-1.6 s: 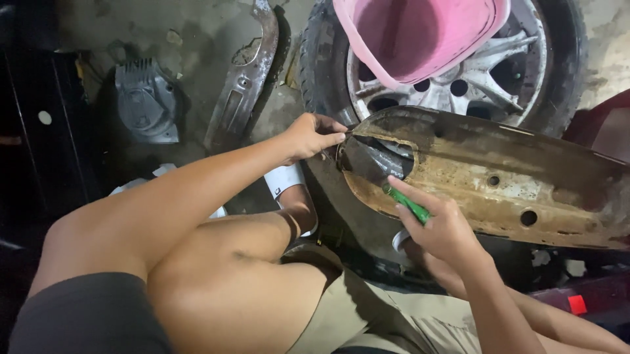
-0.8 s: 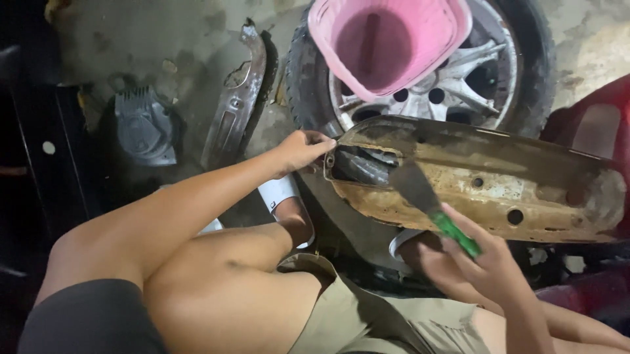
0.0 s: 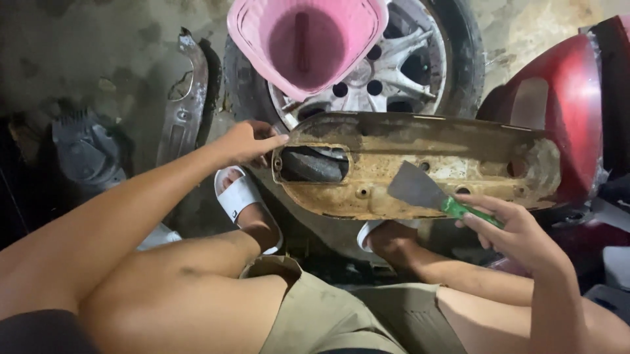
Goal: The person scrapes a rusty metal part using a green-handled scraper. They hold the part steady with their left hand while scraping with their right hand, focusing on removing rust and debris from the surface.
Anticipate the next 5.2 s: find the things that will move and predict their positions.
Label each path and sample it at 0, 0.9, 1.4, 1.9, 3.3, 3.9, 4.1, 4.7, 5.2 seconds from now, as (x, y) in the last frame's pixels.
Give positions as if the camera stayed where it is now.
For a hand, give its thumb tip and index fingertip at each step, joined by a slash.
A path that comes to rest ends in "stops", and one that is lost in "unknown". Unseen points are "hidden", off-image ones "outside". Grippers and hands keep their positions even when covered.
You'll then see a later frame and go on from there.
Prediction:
green-handled scraper: (445, 204) (416, 203) (388, 203) (387, 206) (381, 212) (374, 213) (367, 207) (377, 208) (379, 207)
left hand: (289, 135)/(275, 142) (288, 155)/(272, 148) (284, 160)/(295, 119) (285, 159)/(292, 117) (289, 198)/(296, 120) stops
right hand: (466, 217)/(454, 198) (435, 224)/(429, 200) (410, 222)/(396, 201) (405, 223)/(396, 204) (397, 231)/(391, 209) (389, 230)/(383, 213) (384, 228)/(379, 212) (390, 225)/(386, 211) (389, 224)/(387, 212)

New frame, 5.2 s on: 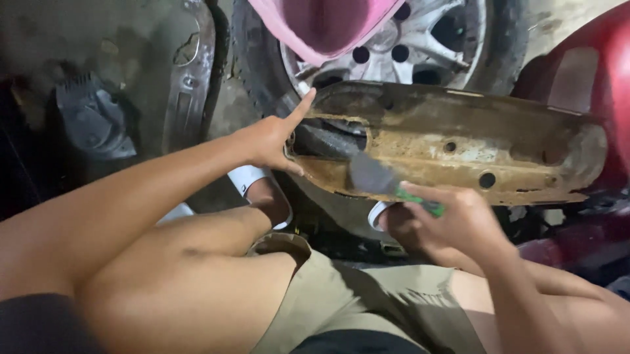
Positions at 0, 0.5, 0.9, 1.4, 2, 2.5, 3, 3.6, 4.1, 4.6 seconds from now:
green-handled scraper: (397, 189) (393, 190) (404, 184) (409, 163) (371, 135) (368, 138) (372, 131) (358, 135) (360, 137) (365, 142)
right hand: (406, 208)/(404, 194) (406, 210)/(401, 194) (424, 207)/(420, 185) (422, 152)/(444, 124) (377, 115)/(388, 85) (371, 120)/(382, 91) (379, 107)/(389, 74) (367, 108)/(377, 80) (363, 114)/(371, 82) (371, 118)/(379, 86)

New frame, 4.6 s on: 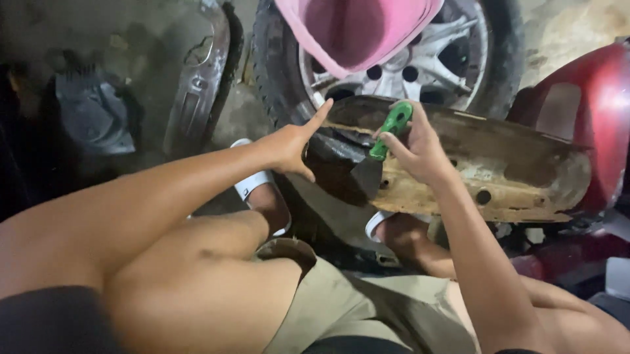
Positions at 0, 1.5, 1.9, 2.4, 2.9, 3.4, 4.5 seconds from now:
green-handled scraper: (378, 153) (368, 227) (353, 223) (355, 220) (357, 218) (359, 220) (364, 213)
right hand: (386, 131)/(394, 102) (358, 264)/(364, 231) (335, 268)/(352, 228) (346, 258)/(355, 223) (350, 257)/(359, 221) (344, 254)/(360, 221) (361, 259)/(365, 220)

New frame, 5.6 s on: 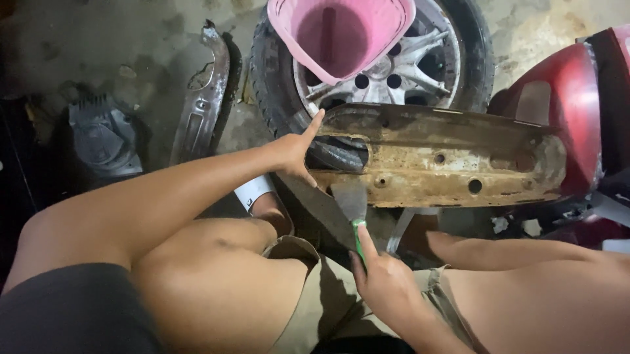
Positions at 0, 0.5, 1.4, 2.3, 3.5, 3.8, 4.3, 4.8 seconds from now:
green-handled scraper: (358, 222) (384, 214) (381, 191) (380, 193) (389, 196) (377, 189) (404, 195) (398, 201)
right hand: (354, 261)/(362, 224) (397, 254)/(398, 217) (402, 215)/(391, 190) (402, 220)/(389, 194) (416, 220)/(400, 192) (406, 211)/(389, 187) (431, 218)/(413, 193) (423, 227)/(406, 194)

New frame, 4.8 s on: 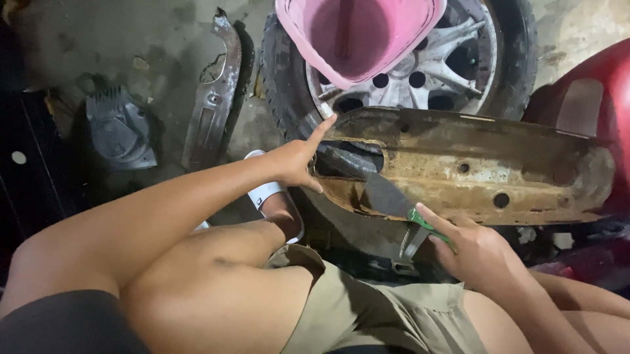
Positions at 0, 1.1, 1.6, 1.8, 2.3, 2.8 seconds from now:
green-handled scraper: (411, 213) (382, 200) (371, 197) (381, 196) (372, 191) (387, 197)
right hand: (437, 244)/(420, 207) (406, 222)/(386, 201) (395, 216)/(375, 200) (402, 214)/(385, 195) (396, 216)/(383, 193) (401, 216)/(393, 193)

